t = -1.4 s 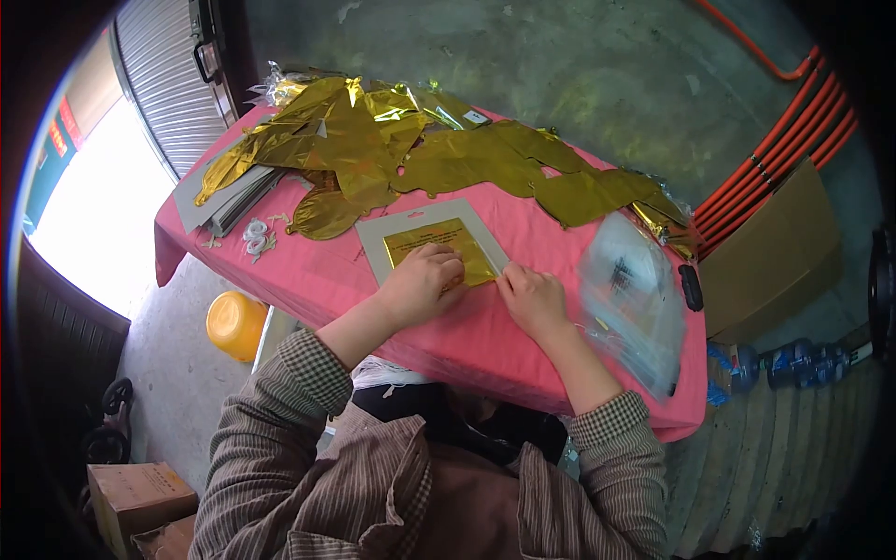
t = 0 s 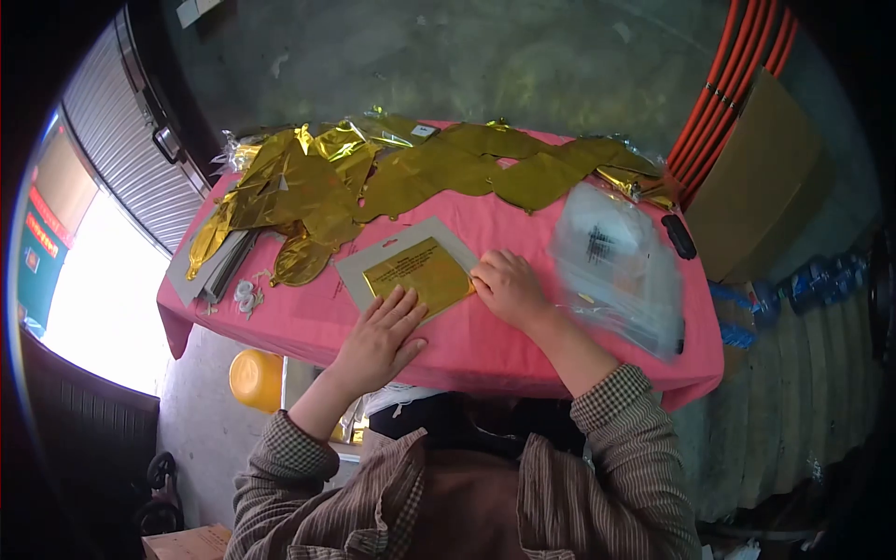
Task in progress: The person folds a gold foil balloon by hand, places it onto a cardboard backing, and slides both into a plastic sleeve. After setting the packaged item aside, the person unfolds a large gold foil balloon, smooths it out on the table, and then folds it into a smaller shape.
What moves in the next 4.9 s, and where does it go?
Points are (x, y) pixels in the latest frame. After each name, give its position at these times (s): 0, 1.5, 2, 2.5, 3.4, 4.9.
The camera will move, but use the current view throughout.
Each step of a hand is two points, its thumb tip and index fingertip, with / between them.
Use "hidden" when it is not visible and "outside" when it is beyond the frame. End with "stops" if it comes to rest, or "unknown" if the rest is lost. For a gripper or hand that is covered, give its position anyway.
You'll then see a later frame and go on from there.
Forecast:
packaged gold balloon with cardboard backing: (413, 274) (421, 276) (413, 280) (414, 280) (422, 284) (429, 294)
right hand: (478, 280)/(479, 277) (444, 339)/(445, 331) (449, 341)/(445, 333) (448, 348)/(441, 336) (635, 327)/(637, 331) (454, 337)/(459, 336)

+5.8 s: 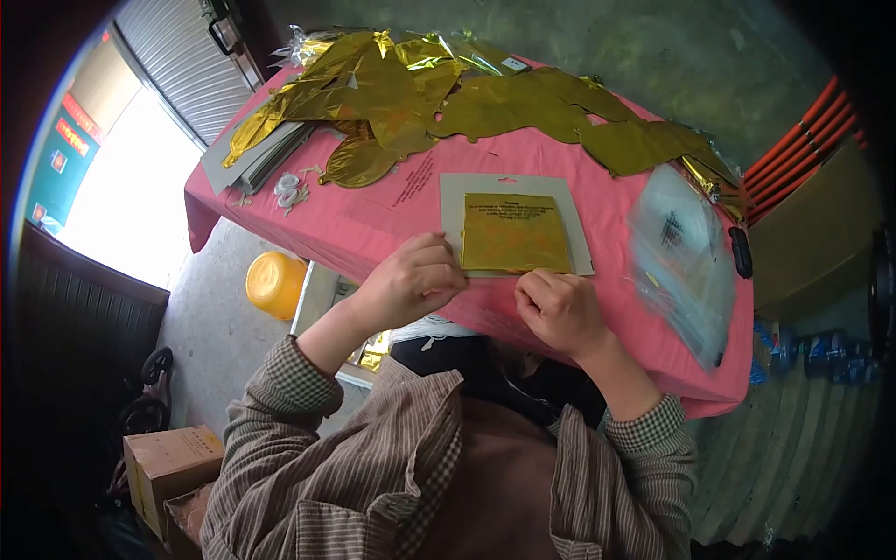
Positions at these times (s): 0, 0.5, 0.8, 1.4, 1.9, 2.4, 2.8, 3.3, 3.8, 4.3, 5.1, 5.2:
packaged gold balloon with cardboard backing: (514, 228) (514, 230) (517, 229) (516, 230) (520, 230) (518, 230) (512, 228) (506, 225) (503, 220) (536, 173) (547, 180) (552, 178)
left hand: (456, 293)/(463, 286) (457, 295)/(459, 284) (462, 295)/(465, 284) (459, 296)/(460, 287) (475, 294)/(478, 283) (468, 269)/(466, 267) (458, 266)/(451, 253) (445, 261)/(432, 231) (473, 177)/(472, 161) (513, 121)/(506, 121) (517, 121)/(517, 111) (515, 97)/(512, 79)
right hand: (524, 293)/(529, 294) (526, 299)/(537, 296) (577, 287)/(589, 291) (519, 298)/(524, 280) (610, 294)/(603, 278) (587, 267)/(590, 265) (576, 259)/(585, 258) (573, 245)/(583, 246) (570, 247)/(579, 247) (583, 223)/(582, 219) (571, 240)/(565, 234) (576, 234)/(568, 227)

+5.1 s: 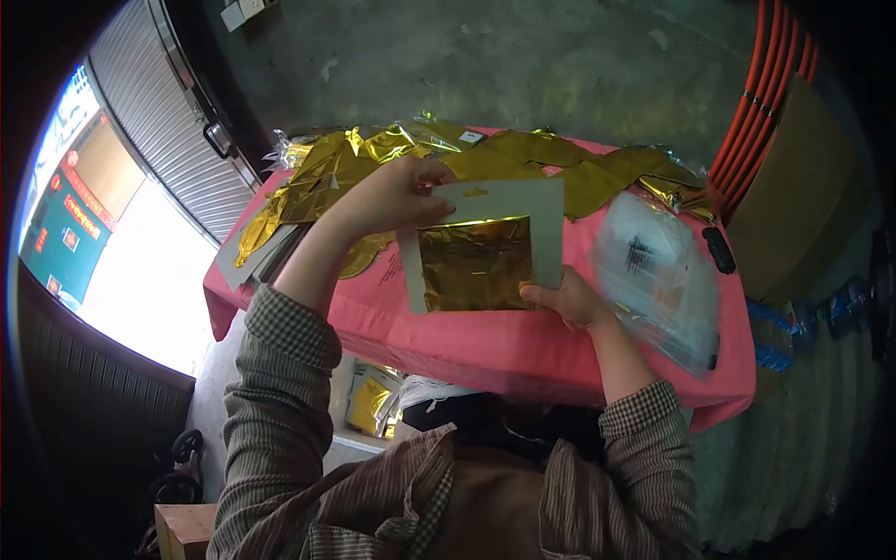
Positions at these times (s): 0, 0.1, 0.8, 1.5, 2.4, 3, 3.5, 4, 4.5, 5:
packaged gold balloon with cardboard backing: (480, 248) (484, 245) (494, 234) (423, 255) (375, 413) (369, 403) stops
gold letter A foil balloon: (322, 175) (322, 175) (322, 175) (322, 175) (322, 175) (322, 175) (330, 184) (325, 185) (426, 250) (449, 260)
left hand: (448, 205)/(449, 195) (442, 186)/(440, 168) (416, 200)/(433, 205) (368, 305)/(375, 291) (348, 423)/(339, 425) (329, 257)/(334, 256) (328, 209)/(325, 207) (406, 218)/(403, 209) (492, 333)/(496, 312) (435, 330)/(428, 295)
right hand: (523, 292)/(520, 287) (527, 286)/(522, 281) (538, 272)/(537, 274) (560, 243)/(542, 260) (545, 261)/(536, 273) (522, 277)/(518, 281) (523, 278)/(518, 282) (542, 254)/(527, 265) (549, 262)/(546, 259) (577, 241)/(571, 245)

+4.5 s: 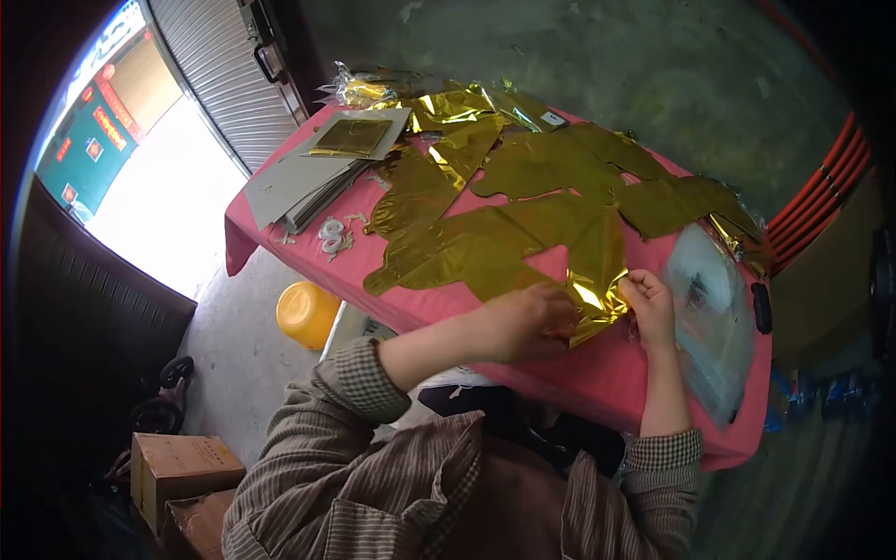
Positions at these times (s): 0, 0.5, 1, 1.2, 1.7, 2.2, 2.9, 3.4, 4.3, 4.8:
gold letter A foil balloon: (518, 241) (546, 262) (521, 255) (522, 255) (515, 255) (513, 255) (541, 265) (548, 238) (548, 252) (542, 256)
clear plastic sleeve with warning text: (458, 235) (458, 235) (446, 223) (370, 200) (320, 177) (319, 174) (311, 171) stops
left hand: (557, 344)/(565, 322) (496, 326)/(496, 286) (438, 231)/(419, 225) (393, 179)/(383, 183) (281, 173)/(266, 156) (333, 180)/(328, 169) (456, 245)/(457, 227) (464, 215)/(465, 199) (485, 280)/(500, 244) (477, 283)/(486, 254)
right hand: (622, 281)/(620, 276) (655, 268)/(648, 270) (623, 289)/(622, 290) (622, 291)/(622, 293) (620, 291)/(621, 294) (617, 291)/(623, 293) (629, 277)/(631, 277) (638, 273)/(653, 253) (647, 442)/(659, 402) (696, 427)/(695, 425)

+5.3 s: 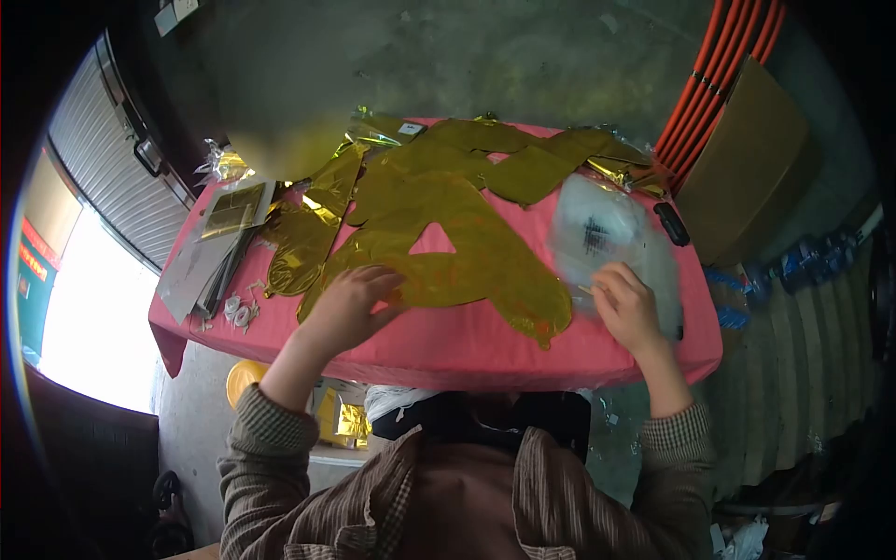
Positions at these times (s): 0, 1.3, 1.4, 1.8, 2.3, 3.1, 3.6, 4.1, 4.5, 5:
gold letter A foil balloon: (434, 259) (434, 263) (433, 263) (435, 264) (435, 265) (448, 265) (445, 272) (398, 304) (387, 302) (373, 316)
long gold foil balloon: (423, 175) (423, 175) (423, 175) (420, 161) (426, 171) (605, 21) (469, 162) (468, 284) (464, 290) (455, 293)
left hand: (397, 306)/(398, 276) (375, 214)/(379, 204) (376, 213)/(380, 205) (379, 177)/(363, 189) (404, 139)/(397, 136) (413, 203)/(418, 183) (408, 255)/(418, 231) (409, 274)/(409, 243) (405, 259)/(409, 228) (386, 276)/(393, 250)
right hand: (599, 289)/(600, 279) (459, 291)/(456, 256) (458, 291)/(457, 256) (459, 290)/(458, 256) (441, 207)/(448, 153) (627, 6)/(629, 6) (515, 188)/(492, 162) (491, 353)/(471, 338) (433, 293)/(427, 256) unknown

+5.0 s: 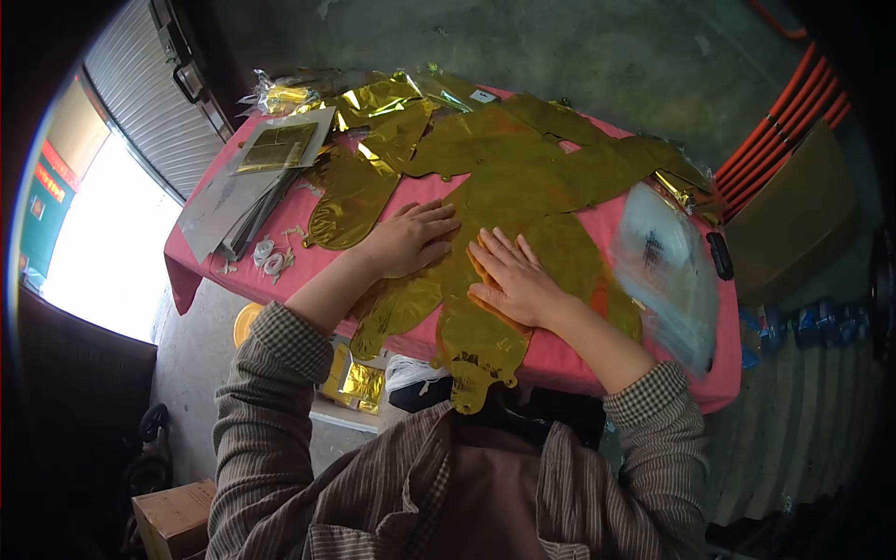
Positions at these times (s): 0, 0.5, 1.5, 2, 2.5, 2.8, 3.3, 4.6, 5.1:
gold letter A foil balloon: (424, 287) (427, 283) (432, 275) (445, 267) (570, 254) stops
angular gold foil balloon: (605, 168) (605, 168) (605, 168) (605, 168) (613, 156) (621, 160) (624, 158) (613, 159) (614, 155)

